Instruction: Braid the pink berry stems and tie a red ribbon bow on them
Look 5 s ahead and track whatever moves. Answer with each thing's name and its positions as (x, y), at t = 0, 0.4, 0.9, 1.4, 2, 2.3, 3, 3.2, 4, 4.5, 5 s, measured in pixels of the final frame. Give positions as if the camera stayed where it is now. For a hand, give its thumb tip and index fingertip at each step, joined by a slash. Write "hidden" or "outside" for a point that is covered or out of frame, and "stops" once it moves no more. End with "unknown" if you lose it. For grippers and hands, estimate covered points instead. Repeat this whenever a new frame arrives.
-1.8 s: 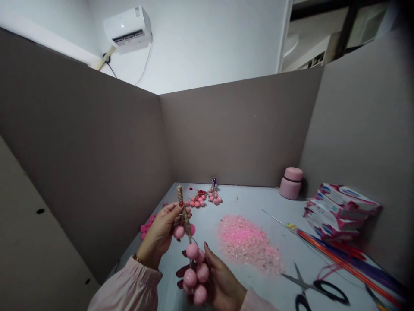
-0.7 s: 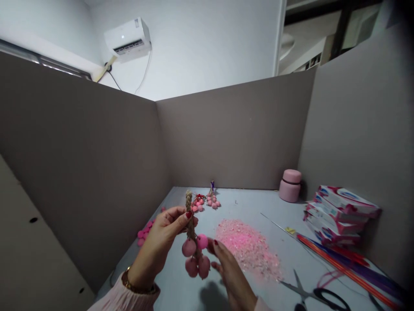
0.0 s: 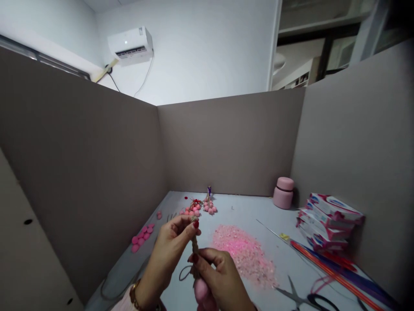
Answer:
pink berry bunch with braided twine stem: (199, 272) (199, 271) (190, 266) (194, 279) (200, 279) (217, 276) outside outside (202, 297) (199, 282) (200, 290)
left hand: (200, 224)/(199, 224) (203, 241)/(205, 249) (195, 236)/(200, 249) (192, 229)/(195, 236) (199, 226)/(202, 231) (216, 244)/(219, 260) (217, 273)/(224, 282) (218, 290)/(226, 290) (203, 256)/(204, 261) (199, 242)/(201, 244) (202, 251)/(203, 254)
right hand: (193, 250)/(191, 271) (196, 253)/(193, 271) (207, 246)/(195, 252) (206, 259)/(181, 288) (214, 272)/(189, 295) (232, 242)/(218, 236) (209, 240)/(205, 250) (208, 251)/(203, 264) (193, 237)/(192, 244) (202, 246)/(196, 275) (201, 276)/(199, 305)

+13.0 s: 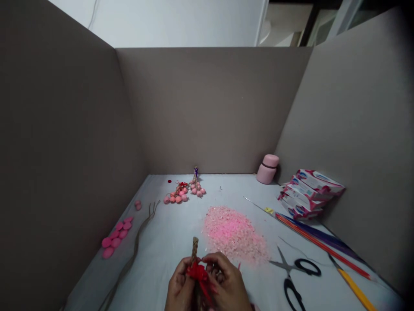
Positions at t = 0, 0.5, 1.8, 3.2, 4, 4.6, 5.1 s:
pink berry bunch with braided twine stem: (197, 289) (198, 288) (201, 300) (200, 294) (205, 295) (206, 295) (207, 299)
red ribbon bow: (199, 276) (212, 258) (194, 253) (189, 257) (192, 259) (201, 261) (193, 262)
left hand: (200, 268)/(199, 262) (197, 263)/(197, 261) (198, 268)/(198, 261) (197, 267)/(197, 271) (201, 268)/(199, 277) (203, 272)/(205, 266) (203, 271)/(203, 268)
right hand: (203, 268)/(199, 264) (203, 263)/(206, 266) (197, 257)/(200, 262) (201, 270)/(197, 259) (206, 261)/(209, 263) (203, 268)/(200, 264) (201, 265)/(195, 271)

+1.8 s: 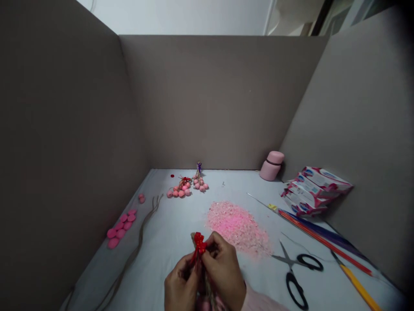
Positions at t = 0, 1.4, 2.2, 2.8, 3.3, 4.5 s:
red ribbon bow: (199, 245) (194, 249) (197, 251) (206, 253) (198, 253) (201, 258)
left hand: (203, 259)/(202, 253) (202, 258)/(202, 262) (206, 260)/(203, 268) (208, 263)/(210, 258) (208, 262)/(208, 260) (203, 260)/(202, 254)
right hand: (202, 248)/(205, 253) (206, 261)/(201, 250) (211, 253)/(213, 255) (207, 259)/(205, 256) (206, 256)/(200, 262) (213, 271)/(209, 280)

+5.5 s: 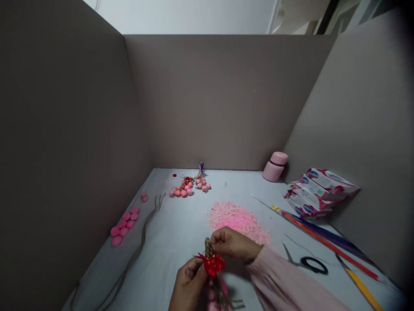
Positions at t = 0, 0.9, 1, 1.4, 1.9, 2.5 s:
red ribbon bow: (213, 264) (223, 278) (219, 270) (211, 258) (206, 256) (213, 255)
left hand: (211, 262)/(214, 269) (219, 274)/(215, 276) (216, 267)/(213, 270) (209, 262)/(210, 264) stops
right hand: (209, 248)/(214, 253) (203, 258)/(207, 258) (207, 259)/(211, 260) (216, 268)/(209, 270) (220, 247)/(219, 259) (217, 255)/(216, 266)

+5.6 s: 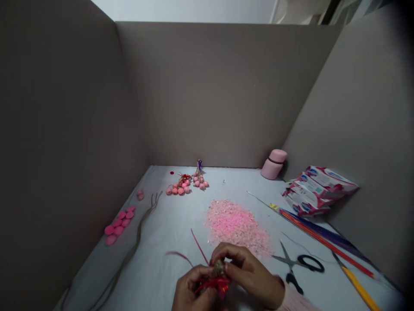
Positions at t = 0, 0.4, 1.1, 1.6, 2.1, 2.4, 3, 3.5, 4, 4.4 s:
pink berry bunch with braided twine stem: (219, 294) (217, 296) (217, 288) (217, 291) (218, 297) (215, 297) (215, 297) (217, 300) (222, 303) (227, 303)
red ribbon bow: (217, 285) (212, 276) (218, 260) (217, 259) (218, 270) (216, 271) (220, 271) (221, 275) (221, 274) (226, 273)
left hand: (221, 281)/(221, 277) (217, 273)/(216, 265) (211, 275)/(217, 257) (211, 269)/(214, 262) (213, 271)/(217, 273) (212, 267)/(212, 276) (208, 263)/(208, 278) (207, 260)/(203, 266) (192, 256)/(190, 255) (196, 263)/(197, 248)
right hand: (217, 268)/(213, 268) (212, 281)/(204, 263) (218, 267)/(210, 261) (216, 267)/(208, 262) (221, 272)/(211, 278) (214, 281)/(206, 272) (215, 281)/(211, 273) (216, 292)/(211, 278) (216, 287)/(213, 276) (219, 286)/(218, 276)

